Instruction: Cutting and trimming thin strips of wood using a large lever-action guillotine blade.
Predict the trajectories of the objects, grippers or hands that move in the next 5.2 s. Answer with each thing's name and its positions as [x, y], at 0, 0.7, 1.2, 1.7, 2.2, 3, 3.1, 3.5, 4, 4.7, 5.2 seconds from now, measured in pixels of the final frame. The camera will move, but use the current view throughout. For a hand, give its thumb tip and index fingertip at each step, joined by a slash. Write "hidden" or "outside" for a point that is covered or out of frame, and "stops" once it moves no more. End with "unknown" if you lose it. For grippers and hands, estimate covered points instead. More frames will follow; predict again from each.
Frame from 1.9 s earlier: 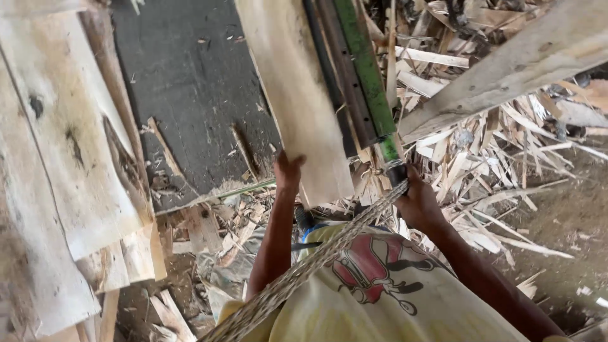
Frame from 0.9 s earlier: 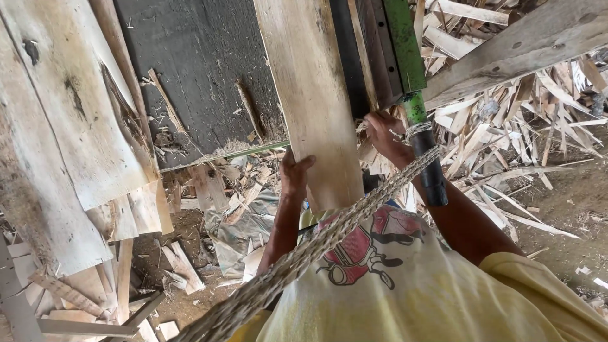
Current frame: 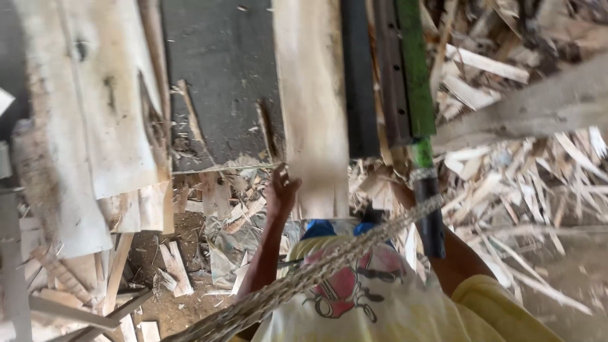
wide pale wood veneer sheet: [311, 76] [303, 78] [294, 96] [294, 96] [294, 96] [294, 96] [294, 96] [305, 90] [289, 95] [302, 112] [328, 106]
narrow wood strip with brown knot: [377, 85] [447, 91] [438, 40] [204, 82] [169, 92] stops
green guillotine blade lever with black handle: [413, 81] [413, 81] [413, 81] [413, 81] [413, 81] [421, 86] [423, 83] [423, 89] [422, 82] [427, 91] [426, 94]
left hand: [296, 179]/[279, 163] [321, 162]/[320, 146] [422, 98]/[434, 66] [220, 112]/[217, 101] [302, 80]/[279, 39] [259, 182]/[245, 170] [298, 178]/[283, 164] [316, 177]/[307, 179] [359, 189]/[339, 168] [324, 187]/[318, 173] [332, 190]/[312, 172]
right hand: [424, 169]/[422, 155] [468, 155]/[468, 140] [436, 176]/[438, 146] [393, 195]/[385, 149] [445, 155]/[442, 146] [451, 209]/[429, 194] [453, 207]/[428, 201] [433, 237]/[442, 198] [423, 230]/[428, 200] [423, 233]/[428, 205] [424, 232]/[429, 206]

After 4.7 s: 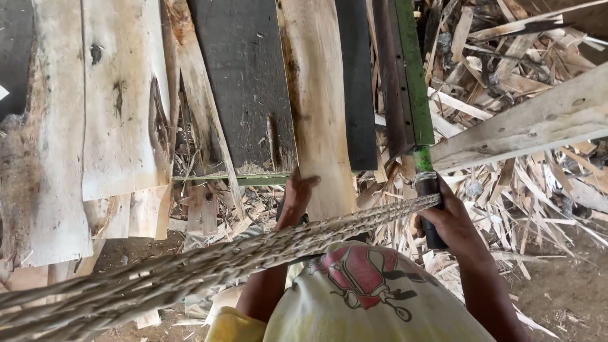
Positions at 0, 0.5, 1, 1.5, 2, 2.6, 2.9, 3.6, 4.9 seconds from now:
wide pale wood veneer sheet: [315, 85] [339, 82] [328, 84] [336, 88] [338, 88] [341, 69] [344, 59] [341, 65] [282, 66]
green guillotine blade lever with black handle: [413, 87] [418, 91] [403, 67] [401, 87] [396, 94] [398, 86] [398, 94] [390, 105] [384, 75]
left hand: [320, 178]/[313, 166] [327, 181]/[306, 166] [330, 192]/[324, 176] [337, 186]/[333, 169] [340, 184]/[325, 165] [339, 147]/[336, 135] [339, 121]/[337, 112] [337, 129]/[331, 120] [312, 175]/[291, 140]
right hand: [417, 206]/[419, 183] [418, 206]/[420, 184] [423, 199]/[426, 179] [412, 199]/[417, 183] [409, 201]/[420, 177] [409, 203]/[418, 183] [408, 206]/[417, 185] [394, 212]/[408, 201] [432, 217]/[412, 190]

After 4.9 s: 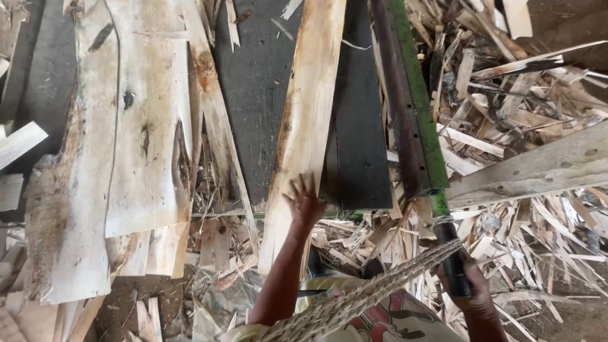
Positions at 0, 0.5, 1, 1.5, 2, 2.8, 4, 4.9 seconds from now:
wide pale wood veneer sheet: [309, 109] [298, 97] [270, 143] [258, 168] [188, 180] [230, 144] [240, 134] [271, 100]
green guillotine blade lever with black handle: [419, 133] [442, 135] [442, 135] [442, 135] [442, 135] [442, 135] [425, 155] [443, 136]
left hand: [331, 206]/[309, 170] [265, 203]/[275, 184] [198, 284]/[210, 258] [183, 245]/[184, 238] [93, 231]/[21, 284] [249, 156]/[237, 152] [266, 149]/[253, 151] [271, 133]/[262, 120]
right hand: [460, 260]/[435, 228] [366, 222]/[359, 206] [271, 153]/[262, 136] [260, 145]/[256, 118] [221, 141]/[238, 131] [417, 228]/[407, 217] [425, 244]/[437, 232] [441, 248]/[449, 231]

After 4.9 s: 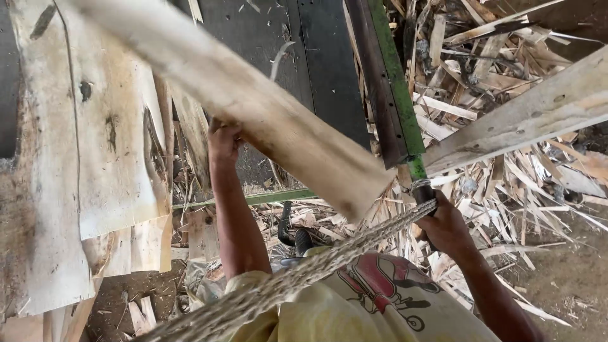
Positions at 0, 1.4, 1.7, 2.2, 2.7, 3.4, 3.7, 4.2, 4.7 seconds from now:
wide pale wood veneer sheet: [233, 90] [327, 83] [330, 84] [331, 87] [331, 87] [323, 67] [326, 69] [296, 74] [297, 92]
green guillotine blade lever with black handle: [399, 100] [396, 99] [390, 102] [387, 106] [383, 120] [392, 106] [387, 113] [374, 115] [392, 107]
left hand: [237, 124]/[226, 112] [336, 155]/[329, 149] [333, 152]/[325, 149] [330, 143]/[324, 139] [332, 144]/[322, 139] [326, 123]/[317, 117] [326, 115]/[318, 112] [311, 132]/[302, 135] [308, 147]/[300, 137]
right hand: [417, 216]/[423, 198] [417, 212]/[425, 190] [406, 210]/[419, 187] [403, 212]/[417, 182] [394, 215]/[406, 201] [404, 210]/[418, 194] [399, 212]/[411, 199] [396, 210]/[405, 198] [403, 209]/[419, 192]

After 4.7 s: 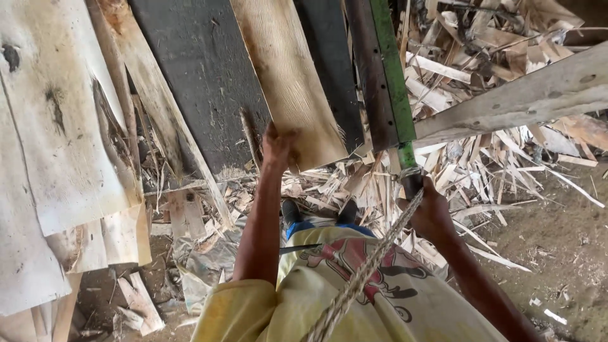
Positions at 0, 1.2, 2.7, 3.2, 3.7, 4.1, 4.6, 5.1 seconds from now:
wide pale wood veneer sheet: [283, 65] [270, 46] outside outside outside outside hidden hidden
narrow wood strip with brown knot: [144, 68] [144, 68] [118, 96] [113, 100] [120, 130] [194, 126] [284, 94] [283, 97]
green guillotine blade lever with black handle: [392, 87] [412, 68] stops
left hand: [297, 131]/[287, 119] [278, 159]/[275, 155] outside [152, 273]/[158, 253] [179, 221]/[177, 209] [246, 175]/[241, 162] [299, 158]/[295, 142] [268, 89]/[263, 82]
right hand: [400, 200]/[416, 182] [336, 203]/[340, 196] [259, 224]/[253, 212] [225, 208]/[232, 183] [252, 227]/[254, 216] [321, 240]/[314, 233] [375, 232]/[371, 226] [388, 230]/[385, 223]

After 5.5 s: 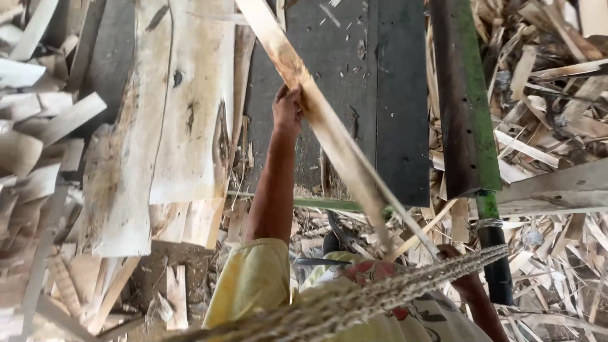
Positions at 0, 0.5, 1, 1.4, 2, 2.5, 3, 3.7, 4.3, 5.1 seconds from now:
narrow wood strip with brown knot: [313, 105] [289, 141] [339, 136] [331, 139] [343, 112] [388, 119] [404, 99] [420, 99] [423, 99] [419, 102]
green guillotine blade lever with black handle: [475, 128] [475, 128] [475, 139] [476, 142] [474, 139] [472, 139] [476, 140] [469, 144] [466, 145] [458, 151]
left hand: [297, 88]/[295, 81] [250, 140]/[242, 131] [324, 137]/[316, 134] [321, 141]/[314, 138] [345, 120]/[334, 107] [376, 212]/[371, 206] [407, 184]/[394, 160] [416, 184]/[404, 153] [417, 179]/[403, 150] [414, 173]/[403, 150]
right hand: [435, 261]/[433, 253] [489, 207]/[484, 196] [474, 263]/[484, 219] [477, 260]/[491, 224] [468, 259]/[483, 241] [463, 256]/[485, 236] [470, 254]/[494, 226] [463, 255]/[486, 233] [459, 250]/[476, 230] [453, 254]/[465, 243]

